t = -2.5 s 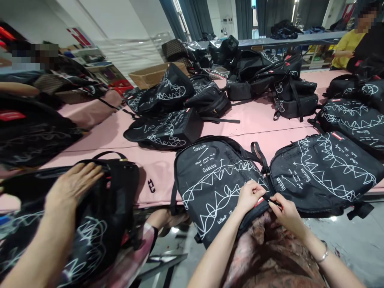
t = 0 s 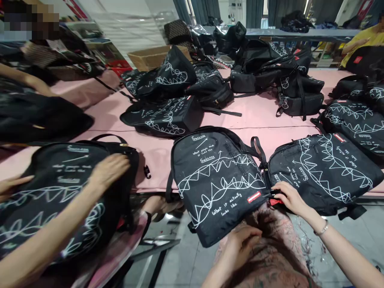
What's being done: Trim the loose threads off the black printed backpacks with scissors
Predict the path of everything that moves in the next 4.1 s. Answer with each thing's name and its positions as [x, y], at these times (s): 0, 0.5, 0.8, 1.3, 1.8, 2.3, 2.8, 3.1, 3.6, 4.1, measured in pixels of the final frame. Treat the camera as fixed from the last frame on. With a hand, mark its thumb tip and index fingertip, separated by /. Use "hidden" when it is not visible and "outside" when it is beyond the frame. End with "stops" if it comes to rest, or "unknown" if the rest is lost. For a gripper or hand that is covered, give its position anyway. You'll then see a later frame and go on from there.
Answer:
small scissors with red tassel: [273, 193] [269, 189] [265, 191] [254, 198] [266, 183] [266, 185] [265, 185] [263, 188] [260, 191] [264, 187]
left hand: [257, 237]/[262, 234] [253, 225]/[256, 227] [243, 213]/[256, 220] [240, 212]/[251, 217] [248, 206]/[257, 212] [254, 205]/[259, 208] stops
right hand: [277, 194]/[272, 190] [271, 191]/[267, 190] [267, 193]/[263, 193] [259, 197]/[257, 198] [267, 185]/[265, 185] [267, 185]/[268, 187] [267, 184]/[267, 187] [264, 188]/[264, 188] [260, 190]/[260, 191] [265, 186]/[267, 187]

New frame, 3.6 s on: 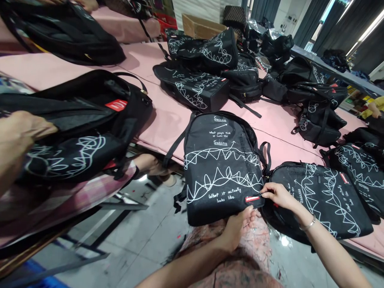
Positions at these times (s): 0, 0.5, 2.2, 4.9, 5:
black printed backpack: [223, 169] [224, 168] [224, 167] [167, 69] [167, 69]
black printed backpack: [320, 200] [320, 200] [320, 200] [290, 197] [273, 188]
small scissors with red tassel: [262, 195] [266, 194] [262, 193] [339, 232] [316, 232]
left hand: [251, 207]/[254, 209] [252, 207]/[255, 210] [251, 207]/[255, 211] [247, 179]/[244, 176] [234, 166]/[231, 159]
right hand: [263, 194]/[262, 196] [268, 193]/[270, 195] [263, 193]/[264, 195] [338, 232]/[336, 232] [311, 230]/[308, 231]

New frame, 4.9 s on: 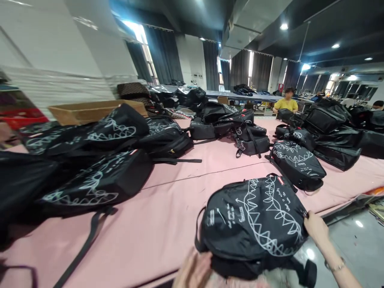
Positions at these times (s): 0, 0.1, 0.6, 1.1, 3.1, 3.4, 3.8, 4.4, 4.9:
black printed backpack: [255, 224] [239, 228] [182, 240] [185, 247] [193, 242] [195, 242] [193, 241] [192, 242] [190, 241]
small scissors with red tassel: [307, 216] [292, 236] [249, 248] [248, 255] [249, 261] [249, 250] [249, 242] [247, 239] [244, 240]
left hand: [197, 251]/[198, 246] [170, 252]/[169, 243] outside/[209, 260] outside/[207, 276] [227, 235]/[228, 226] [214, 251]/[215, 255] [214, 263]/[215, 271] stops
right hand: [305, 218]/[306, 218] [288, 238]/[287, 242] [247, 255]/[245, 250] [252, 260]/[247, 256] [249, 264]/[250, 268] [248, 256]/[249, 253] [246, 249]/[248, 249] [244, 247]/[245, 247] [241, 249]/[242, 248]

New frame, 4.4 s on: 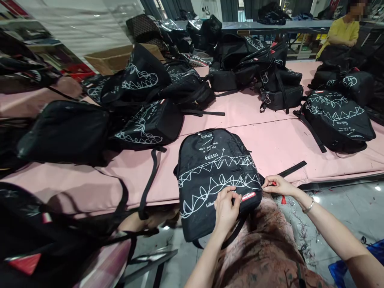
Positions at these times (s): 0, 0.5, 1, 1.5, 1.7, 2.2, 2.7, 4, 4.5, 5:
small scissors with red tassel: [267, 185] [264, 185] [257, 187] [260, 187] [256, 189] [254, 191] [268, 190] [265, 191] [252, 196] [248, 198]
right hand: [264, 190]/[264, 190] [262, 191]/[262, 190] [254, 194]/[255, 192] [257, 193]/[257, 191] [254, 195]/[256, 193] [251, 196]/[253, 195] [269, 193]/[267, 189] [263, 194]/[261, 191] [255, 197]/[253, 195] [252, 199]/[251, 199]

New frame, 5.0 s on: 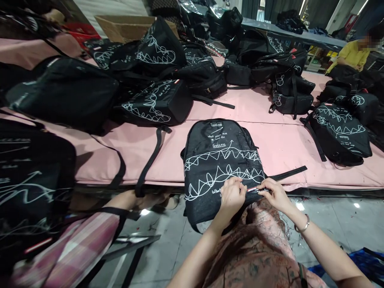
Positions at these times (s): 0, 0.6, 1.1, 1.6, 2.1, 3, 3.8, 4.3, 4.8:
black printed backpack: [223, 170] [223, 172] [223, 173] [224, 174] [226, 174] [224, 170] [266, 158] [268, 158] [271, 158]
small scissors with red tassel: [256, 190] [261, 204] [259, 205] [257, 205] [254, 201] hidden [273, 196] [274, 202] [259, 186]
left hand: [244, 186]/[245, 193] [243, 186]/[245, 192] [243, 186]/[245, 192] [244, 186]/[245, 192] [244, 186]/[246, 193] [219, 209]/[226, 190] [240, 207]/[240, 208] [228, 192]/[225, 179] [240, 195]/[238, 180]
right hand: [260, 191]/[258, 191] [259, 205]/[259, 200] [261, 209]/[258, 200] [257, 209]/[255, 201] [255, 205]/[252, 197] unknown

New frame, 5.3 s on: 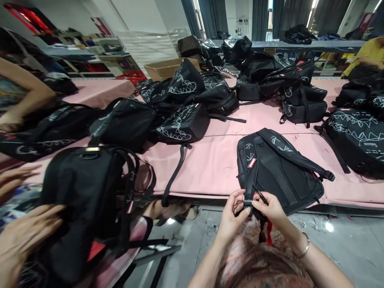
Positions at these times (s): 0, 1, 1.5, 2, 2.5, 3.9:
black printed backpack: [279, 171] [278, 172] [279, 173] [281, 177] [254, 172] [273, 182]
small scissors with red tassel: [260, 194] [253, 193] [262, 185] [257, 194] [248, 187] [245, 199]
left hand: [250, 208]/[244, 191] [236, 194]/[237, 199] [227, 191]/[235, 202] [252, 206]/[244, 195] [252, 202]/[238, 191] [234, 202]/[240, 200]
right hand: [251, 202]/[253, 201] [255, 197]/[252, 195] [260, 188]/[257, 187] [250, 193]/[250, 198] [243, 194]/[248, 191] [252, 200]/[248, 198]

